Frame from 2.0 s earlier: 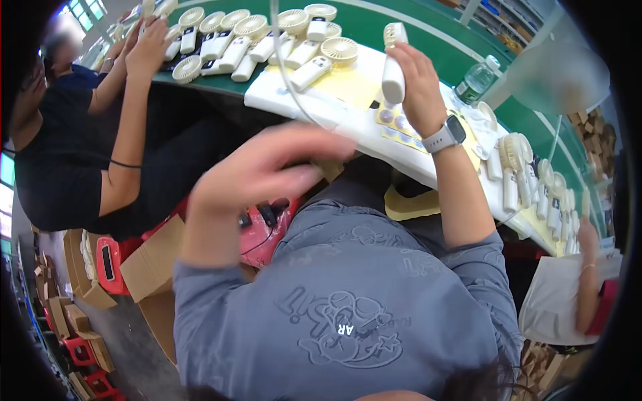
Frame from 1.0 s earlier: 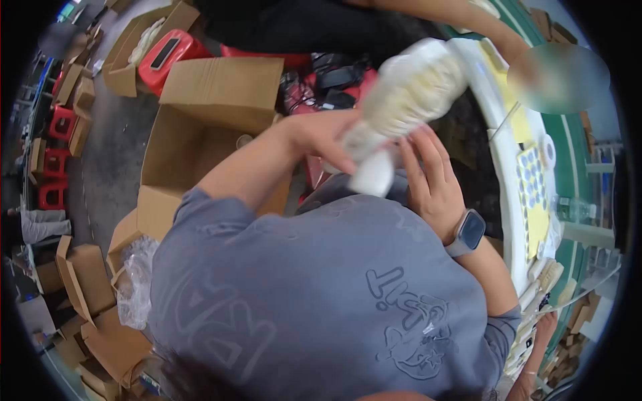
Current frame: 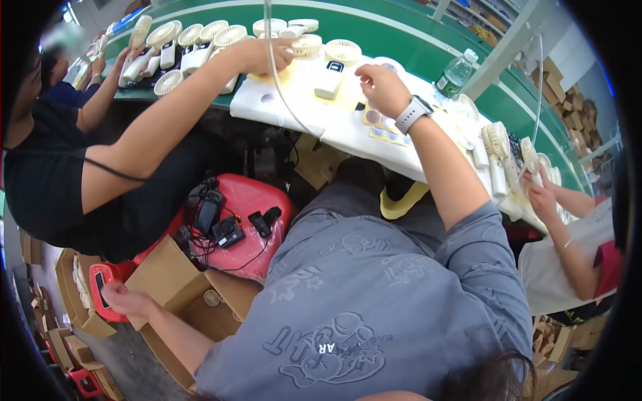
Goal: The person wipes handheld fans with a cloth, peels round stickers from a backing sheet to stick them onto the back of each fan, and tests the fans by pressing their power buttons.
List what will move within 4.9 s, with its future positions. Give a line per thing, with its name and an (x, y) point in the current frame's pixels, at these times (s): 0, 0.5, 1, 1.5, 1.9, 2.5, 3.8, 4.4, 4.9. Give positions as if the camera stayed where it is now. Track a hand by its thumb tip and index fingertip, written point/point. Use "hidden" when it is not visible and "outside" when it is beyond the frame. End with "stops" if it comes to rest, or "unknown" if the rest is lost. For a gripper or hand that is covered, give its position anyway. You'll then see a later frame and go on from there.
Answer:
cream handheld fan: (335, 67) (335, 67) (335, 67) (335, 67) (335, 67) (341, 73) (389, 98) (406, 123) (409, 126)
cream handheld fan: (291, 50) (291, 50) (291, 50) (291, 50) (304, 47) (308, 63) (320, 66) stops
round silver sticker: hidden hidden hidden hidden hidden hidden (415, 118) (436, 105) (446, 102)
left hand: (109, 288)/(116, 282) (397, 96)/(401, 91) (341, 86)/(336, 62) (334, 48)/(317, 35) (339, 49)/(314, 48) (346, 88)/(327, 69) (377, 90)/(405, 119) (400, 108)/(407, 139) (403, 108)/(407, 142)
right hand: (364, 82)/(360, 75) (418, 169)/(414, 146) (513, 159)/(526, 152) (510, 157)/(517, 151) (511, 135)/(517, 128) (424, 93)/(413, 73) (419, 115)/(424, 114) (443, 109)/(445, 103) (453, 100)/(456, 102)

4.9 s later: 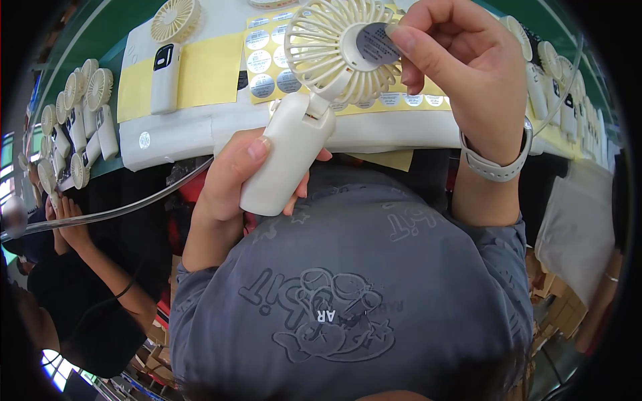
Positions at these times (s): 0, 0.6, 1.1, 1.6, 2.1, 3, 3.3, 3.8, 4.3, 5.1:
cream handheld fan: (315, 106) (317, 108) (311, 105) (314, 63) (408, 58) (380, 98) (373, 97) (378, 100) (395, 96) (405, 114)
round silver sticker: (378, 43) (368, 53) (360, 71) hidden hidden hidden hidden hidden hidden hidden
left hand: (258, 136)/(318, 147) (263, 136)/(320, 152) (238, 140)/(312, 128) (319, 142)/(306, 62) (369, 189)/(360, 51) (378, 135)/(378, 110) (373, 126)/(370, 111) (376, 136)/(364, 105) (389, 155)/(379, 110) (383, 160)/(370, 109)
right hand: (398, 35)/(410, 35) (384, 42)/(396, 42) unknown

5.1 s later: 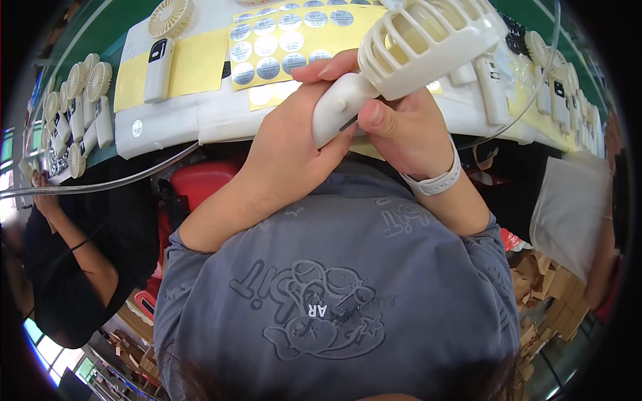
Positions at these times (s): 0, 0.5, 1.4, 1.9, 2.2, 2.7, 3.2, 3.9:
cream handheld fan: (369, 82) (417, 40) (513, 59) (513, 59) (513, 59) (513, 59) hidden hidden
cream handheld fan: (160, 49) (160, 49) (133, 44) (209, 35) (223, 35) (239, 36) (294, 84) (295, 85)
round silver sticker: hidden hidden (322, 62) (322, 62) (321, 63) (341, 75) (351, 37) (349, 40)
left hand: (352, 131)/(337, 82) (355, 154)/(352, 68) (135, 100)/(167, 62) (193, 78)/(242, 55) (199, 79)/(247, 62) (209, 80)/(258, 74) (229, 117)/(289, 144) (233, 119)/(289, 142)
right hand: (379, 108)/(318, 66) (418, 64)/(391, 37) (398, 21)/(402, 7) (325, 57)/(321, 49) (322, 57)/(324, 51) (345, 58)/(347, 48) (356, 20)/(368, 16) (351, 29)/(370, 14)

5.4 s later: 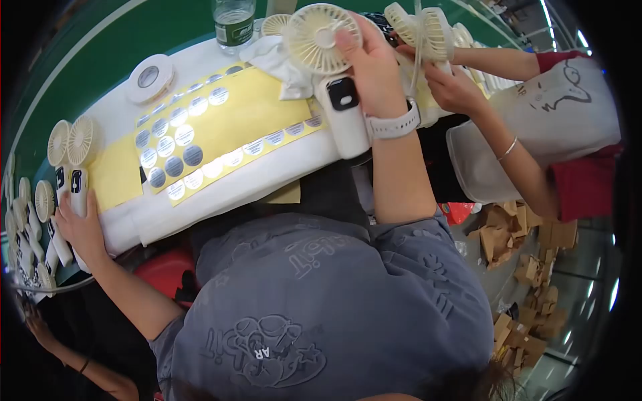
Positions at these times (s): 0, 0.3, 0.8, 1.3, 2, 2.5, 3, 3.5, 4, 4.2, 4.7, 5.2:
cream handheld fan: (337, 82) (353, 61) (354, 59) (354, 59) (354, 59) (354, 59) (354, 59) (354, 59) (354, 59) (354, 59) hidden hidden
cream handheld fan: (79, 174) (79, 174) (69, 187) (112, 163) (137, 162) (198, 184) (197, 185) (242, 116) (406, 79) (409, 85) (345, 86) (307, 87)
cream handheld fan: (313, 67) (313, 67) (313, 67) (313, 67) (313, 67) (313, 67) (313, 67) (313, 67) (313, 67) (313, 61) (232, 64) (27, 236)
round silver sticker: (193, 155) (193, 155) (193, 155) (193, 155) (213, 169) (219, 130) (212, 132) hidden hidden hidden hidden hidden
left hand: (87, 192)/(65, 189) (88, 196)/(68, 199) (90, 208)/(79, 203) (101, 199)/(139, 171) (123, 203)/(163, 181) (160, 226)/(211, 222) (159, 229)/(208, 223) (245, 186)/(209, 126) (334, 108)/(349, 79) (342, 108)/(348, 74) (213, 119)/(226, 109) (34, 239)/(29, 239)
right hand: (339, 30)/(336, 19) (345, 25)/(359, 15) (219, 124)/(209, 110) (198, 156)/(186, 146) (211, 157)/(213, 148) (218, 125)/(228, 108) (211, 124)/(225, 118) (284, 32)/(305, 11) (414, 40)/(420, 25) (412, 49)/(418, 33) (331, 57)/(333, 30) (259, 53)/(257, 24)

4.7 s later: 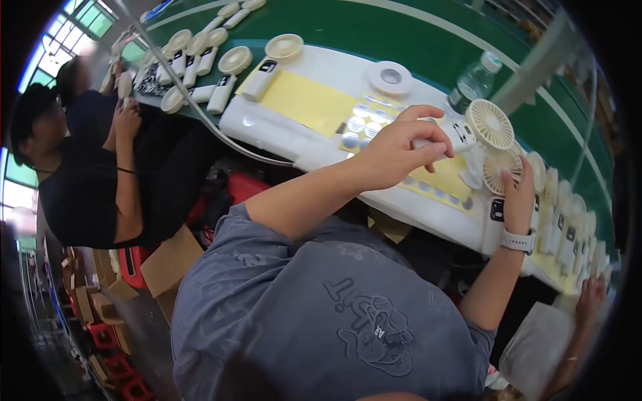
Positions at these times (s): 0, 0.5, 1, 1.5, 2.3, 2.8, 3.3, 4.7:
cream handheld fan: (463, 131) (203, 61) (214, 66) hidden hidden hidden hidden hidden
cream handheld fan: (189, 97) (189, 97) (179, 98) (190, 122) (312, 113) (376, 169) (377, 172) (394, 137)
round silver sticker: hidden hidden (388, 137) (388, 137) (388, 152) (423, 146) (421, 148) (440, 113)
left hand: (441, 152)/(447, 153) (210, 70)/(205, 65) (191, 86)/(186, 91) (191, 103)/(171, 108) (276, 126)/(328, 117) (341, 156)/(374, 181) (344, 158)/(373, 184) (357, 142)/(404, 158)
right hand: (506, 174)/(518, 157) (479, 138)/(489, 120) (400, 145)/(404, 134) (393, 138)/(393, 130) (395, 146)/(399, 144) (433, 147)/(441, 140) (429, 144)/(436, 146) (561, 245)/(581, 182)

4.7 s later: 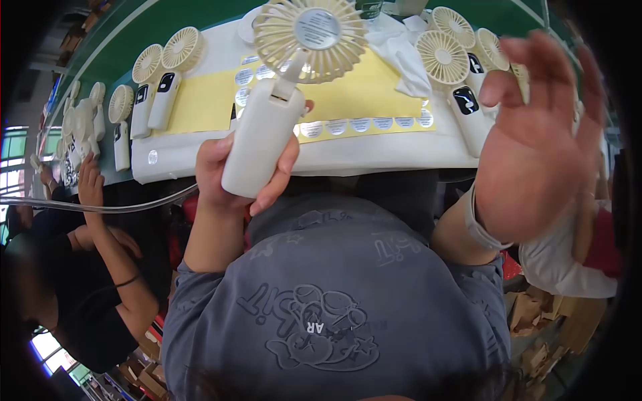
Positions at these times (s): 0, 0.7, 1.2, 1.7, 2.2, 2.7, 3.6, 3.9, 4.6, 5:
cream handheld fan: (169, 79) (169, 79) (169, 79) (148, 85) (213, 84) (239, 79) (280, 81) (333, 89) (506, 67) (459, 65)
cream handheld fan: (285, 88) (388, 107) (494, 62) hidden hidden hidden hidden hidden hidden hidden
cream handheld fan: (142, 90) (142, 90) (142, 90) (142, 90) (142, 90) (142, 90) (142, 90) (142, 90) (149, 91) (172, 90)
round silver sticker: hidden hidden (333, 63) (333, 63) (333, 63) (331, 63) (305, 121) (341, 93) (499, 53) (448, 56)
left hand: (219, 135)/(303, 108) (345, 209)/(363, 161) (172, 103)/(149, 95) (161, 118)/(148, 114) (192, 124)/(244, 111) (203, 124)/(260, 111) (269, 145)/(238, 100) (336, 196)/(293, 103) (153, 107)/(132, 106) (158, 130)/(182, 111)

